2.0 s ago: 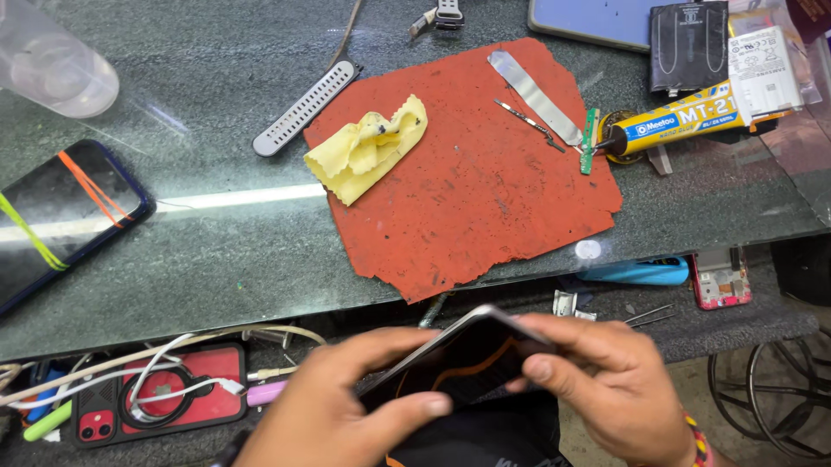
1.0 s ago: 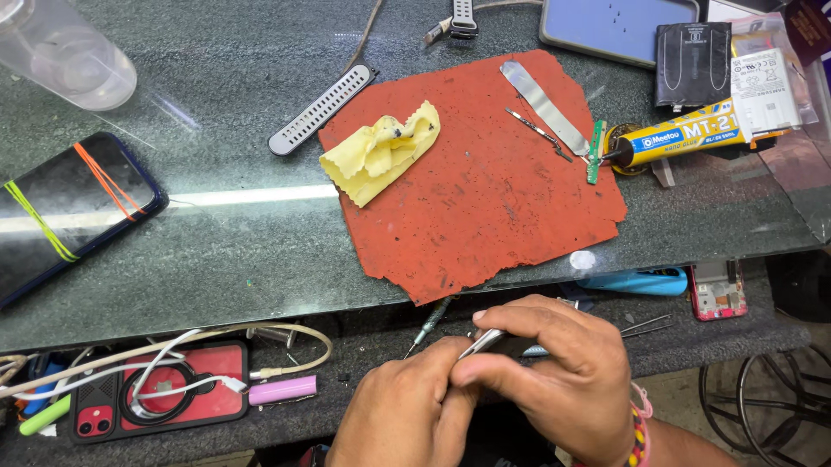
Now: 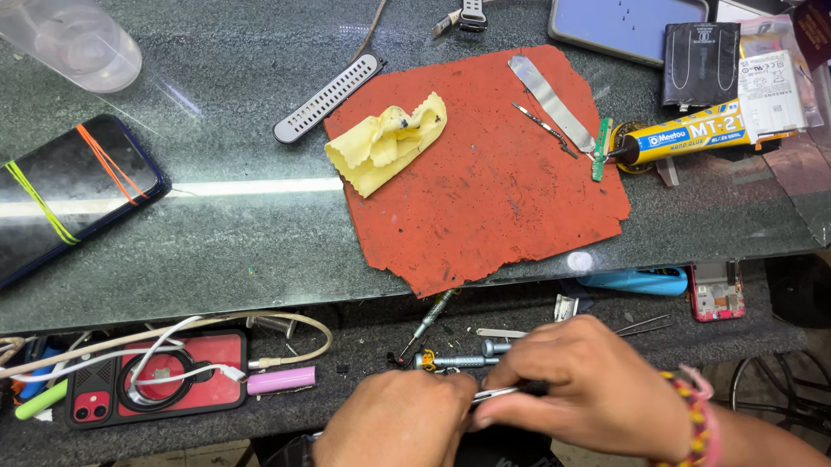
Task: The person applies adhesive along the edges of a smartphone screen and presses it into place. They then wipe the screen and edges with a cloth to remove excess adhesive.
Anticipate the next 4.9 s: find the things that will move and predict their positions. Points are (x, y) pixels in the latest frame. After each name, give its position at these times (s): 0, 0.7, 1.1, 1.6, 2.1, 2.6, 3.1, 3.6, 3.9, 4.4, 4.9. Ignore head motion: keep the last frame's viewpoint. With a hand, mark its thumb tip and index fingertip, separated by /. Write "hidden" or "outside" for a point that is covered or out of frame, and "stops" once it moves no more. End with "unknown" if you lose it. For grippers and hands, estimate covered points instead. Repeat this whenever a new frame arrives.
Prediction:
black smartphone with silver frame: (493, 394) (494, 389) (489, 390) (479, 374) (490, 370) (491, 361) (494, 361) (482, 358) (479, 356) (468, 358) (467, 363)
left hand: (461, 427)/(454, 412) (481, 430)/(464, 412) (487, 411)/(475, 390) (490, 370)/(500, 335) (484, 365)/(488, 321) (493, 365)/(491, 319) (498, 373)/(492, 324) (496, 374)/(483, 330) (491, 371)/(476, 324) (482, 370)/(468, 324) (478, 377)/(468, 329)
right hand: (492, 420)/(497, 399) (556, 324)/(541, 331) (567, 357)/(531, 348) (535, 390)/(557, 310) (510, 346)/(531, 288) (514, 327)/(536, 282) (516, 327)/(529, 290) (525, 357)/(524, 295) (507, 325)/(507, 284) (495, 337)/(493, 291) (503, 360)/(502, 299)

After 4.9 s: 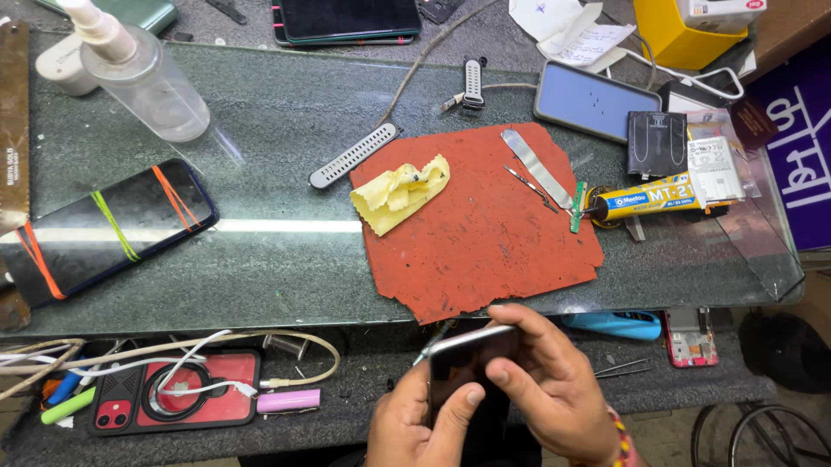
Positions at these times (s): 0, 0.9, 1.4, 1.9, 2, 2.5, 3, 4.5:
black smartphone with silver frame: (467, 376) (478, 384) (479, 386) (487, 390) (486, 393) (484, 403) (482, 395) (406, 360)
left hand: (477, 388)/(469, 347) (486, 396)/(482, 356) (494, 399)/(489, 366) (486, 404)/(480, 373) (488, 411)/(484, 382) (490, 424)/(490, 390) (478, 409)/(479, 377) (413, 338)/(411, 306)
right hand: (499, 372)/(498, 320) (516, 387)/(515, 332) (502, 346)/(504, 323) (534, 369)/(523, 351) (527, 391)/(533, 370) (516, 409)/(530, 387) (538, 375)/(517, 357) (446, 228)/(446, 203)

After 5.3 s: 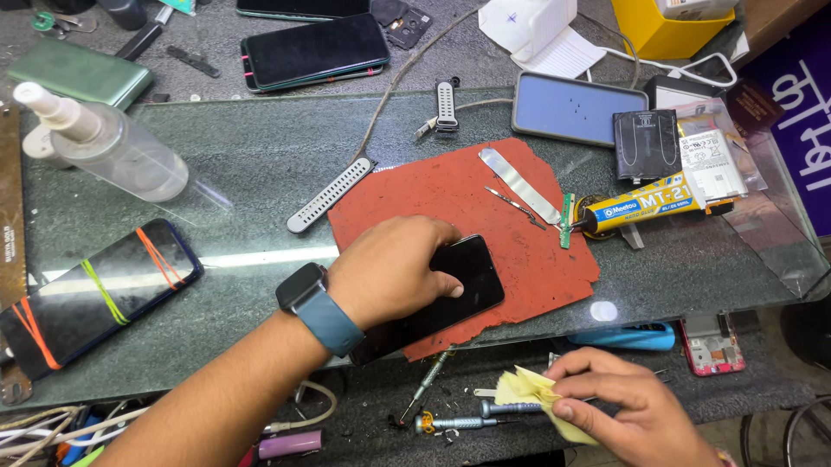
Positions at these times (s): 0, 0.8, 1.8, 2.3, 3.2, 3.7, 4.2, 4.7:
black smartphone with silver frame: (428, 298) (405, 279) (412, 286) (408, 293) (406, 301) (430, 297) (450, 341) (454, 362)
yellow cloth: (540, 400) (498, 285) (542, 340) (502, 361) stops
left hand: (454, 291)/(453, 244) (455, 350)/(450, 273) (440, 358)/(445, 272) (358, 361)/(312, 282) (361, 350)/(324, 271) (360, 333)/(333, 274) (402, 363)/(404, 338) (430, 390)/(442, 356)
right hand: (563, 413)/(553, 402) (499, 326)/(472, 292) (540, 375)/(545, 360) (486, 317)/(492, 267) (481, 357)/(473, 311) (495, 281)/(494, 239) (518, 340)/(511, 318) (466, 404)/(478, 345)

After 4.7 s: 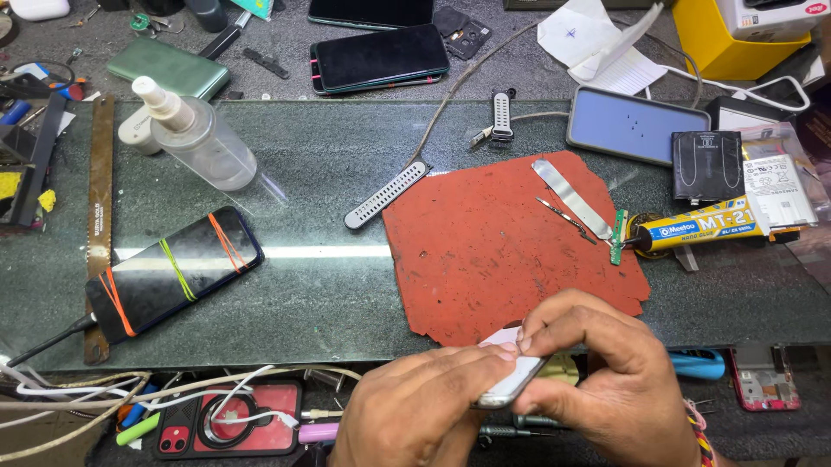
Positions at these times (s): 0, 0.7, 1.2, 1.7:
black smartphone with silver frame: (508, 370) (529, 381) (530, 381) (521, 321)
left hand: (484, 393)/(500, 359) (495, 395)/(520, 367) (492, 399)/(520, 369) (446, 337)/(440, 293)
right hand: (517, 414)/(531, 358) (534, 441)/(549, 383) (524, 441)/(536, 376) (578, 324)/(568, 294)

